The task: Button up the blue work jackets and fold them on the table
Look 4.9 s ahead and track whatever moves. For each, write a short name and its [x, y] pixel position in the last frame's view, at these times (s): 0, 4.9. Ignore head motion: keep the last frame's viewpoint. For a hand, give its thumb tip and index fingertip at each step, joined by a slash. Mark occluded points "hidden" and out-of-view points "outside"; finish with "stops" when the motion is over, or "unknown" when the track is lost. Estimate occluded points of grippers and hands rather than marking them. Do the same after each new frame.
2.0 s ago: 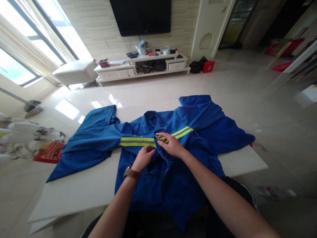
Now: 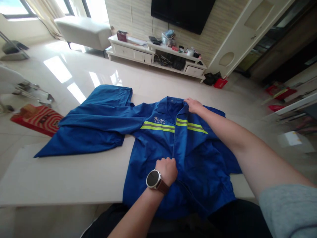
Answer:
blue work jacket with yellow reflective stripes: [174, 144] [185, 169]
left hand: [174, 167]/[173, 166] outside
right hand: [189, 106]/[187, 104] outside

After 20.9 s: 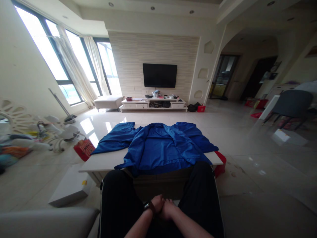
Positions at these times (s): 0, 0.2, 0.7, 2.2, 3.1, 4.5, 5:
right hand: [156, 217]/[157, 202] [156, 217]/[157, 202] [156, 217]/[157, 202] [156, 216]/[157, 202] [157, 217]/[158, 202] [191, 154]/[191, 154] [208, 150]/[207, 155]

